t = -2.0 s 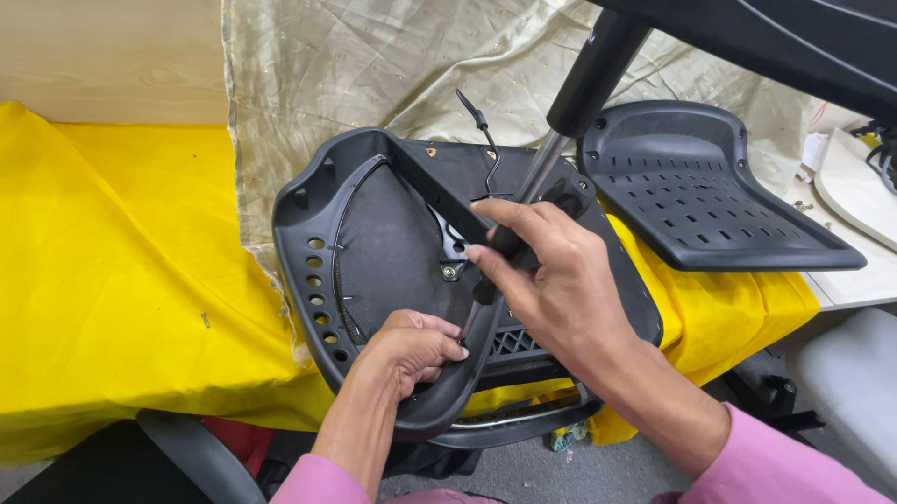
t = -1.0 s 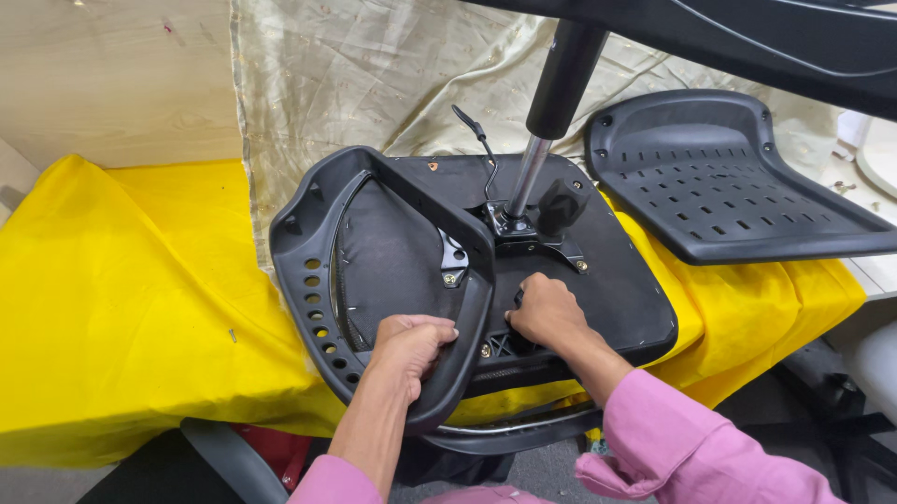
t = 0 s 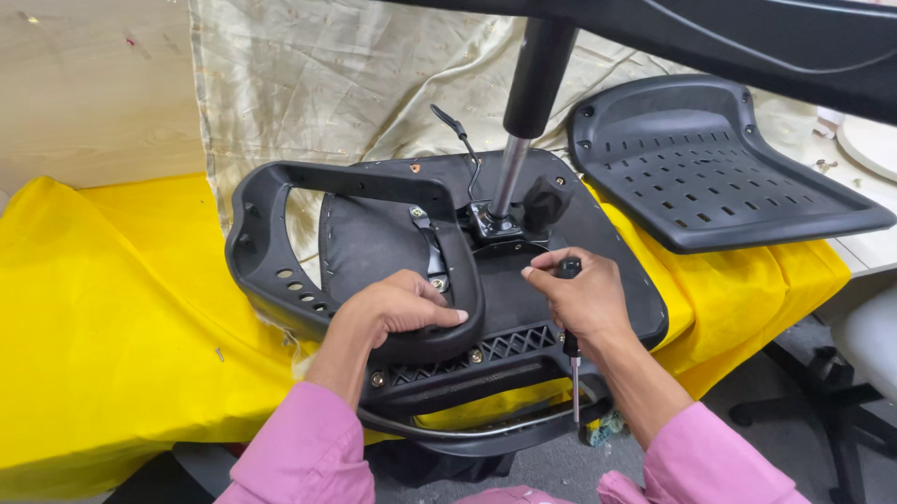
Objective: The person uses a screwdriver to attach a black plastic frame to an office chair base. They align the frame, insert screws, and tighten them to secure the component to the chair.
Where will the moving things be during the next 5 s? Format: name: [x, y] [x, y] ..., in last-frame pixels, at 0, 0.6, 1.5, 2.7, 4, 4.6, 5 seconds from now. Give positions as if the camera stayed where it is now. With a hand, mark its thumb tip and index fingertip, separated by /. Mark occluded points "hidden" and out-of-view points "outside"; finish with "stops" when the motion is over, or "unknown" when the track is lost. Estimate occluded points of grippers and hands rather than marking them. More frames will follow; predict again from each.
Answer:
black plastic frame with round holes: [275, 260] [266, 253] stops
black-handled screwdriver: [572, 343] [515, 327] [516, 333] [523, 336] [507, 330] [506, 283] [457, 229]
left hand: [461, 313]/[447, 309] [449, 339]/[437, 313] [439, 309]/[452, 299] [445, 317]/[441, 301] stops
right hand: [525, 272]/[531, 272] [447, 293]/[445, 288] [450, 305]/[445, 299] [446, 310]/[452, 295] [448, 305]/[446, 299] [453, 215]/[459, 216] [448, 111]/[457, 132]

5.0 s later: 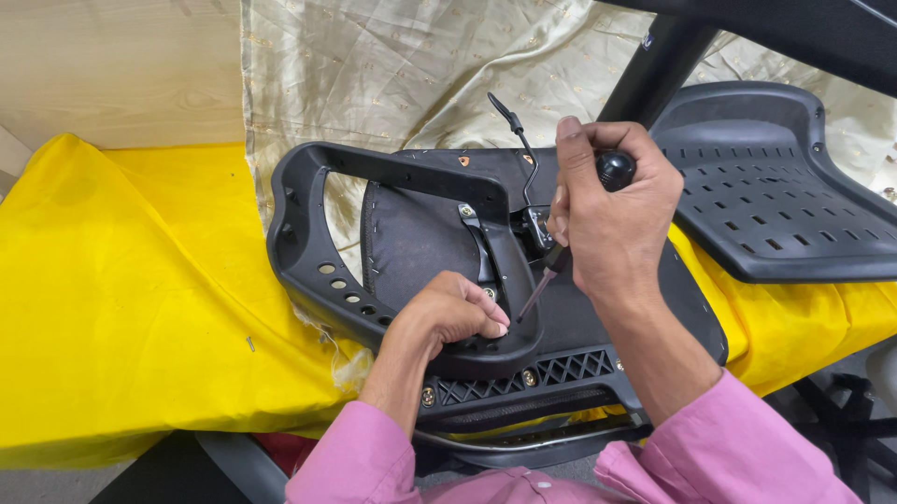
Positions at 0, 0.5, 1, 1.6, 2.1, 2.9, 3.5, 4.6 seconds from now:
black-handled screwdriver: [559, 258] [545, 261] [541, 259] [544, 261] [545, 264] [520, 257] [527, 258] [536, 245]
right hand: [564, 124]/[565, 148] [547, 137]/[549, 158] [538, 137]/[540, 160] [547, 134]/[549, 160] [550, 134]/[556, 160] [510, 197]/[506, 124] [510, 201]/[523, 160] [541, 198]/[536, 153]

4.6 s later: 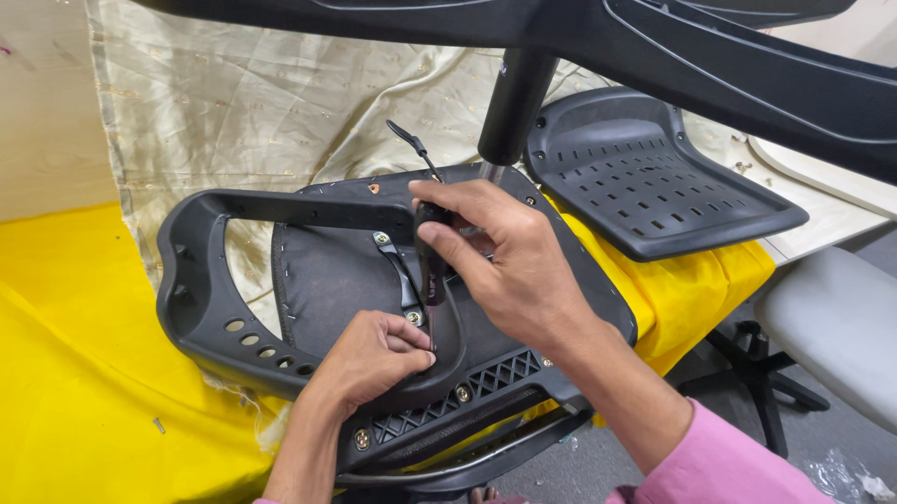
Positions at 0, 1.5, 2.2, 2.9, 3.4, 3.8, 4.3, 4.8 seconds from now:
black plastic frame with round holes: [220, 314] [218, 308] [216, 315] [218, 313] [212, 322] [212, 322] [208, 324] [206, 328]
black-handled screwdriver: [433, 284] [414, 281] [407, 287] [428, 288] [420, 287] [414, 286] [403, 296] [401, 291]
left hand: [427, 360]/[429, 353] [469, 360]/[411, 379] [469, 365]/[413, 378] [465, 392]/[410, 383] [464, 386]/[409, 380] [464, 386]/[415, 372] [464, 385]/[415, 365] [460, 382]/[411, 373]
right hand: [428, 238]/[415, 194] [382, 246]/[405, 214] [405, 254]/[391, 203] [397, 253]/[394, 194] [402, 260]/[405, 181] [397, 259]/[391, 199] [395, 257]/[385, 208] [390, 251]/[381, 199]

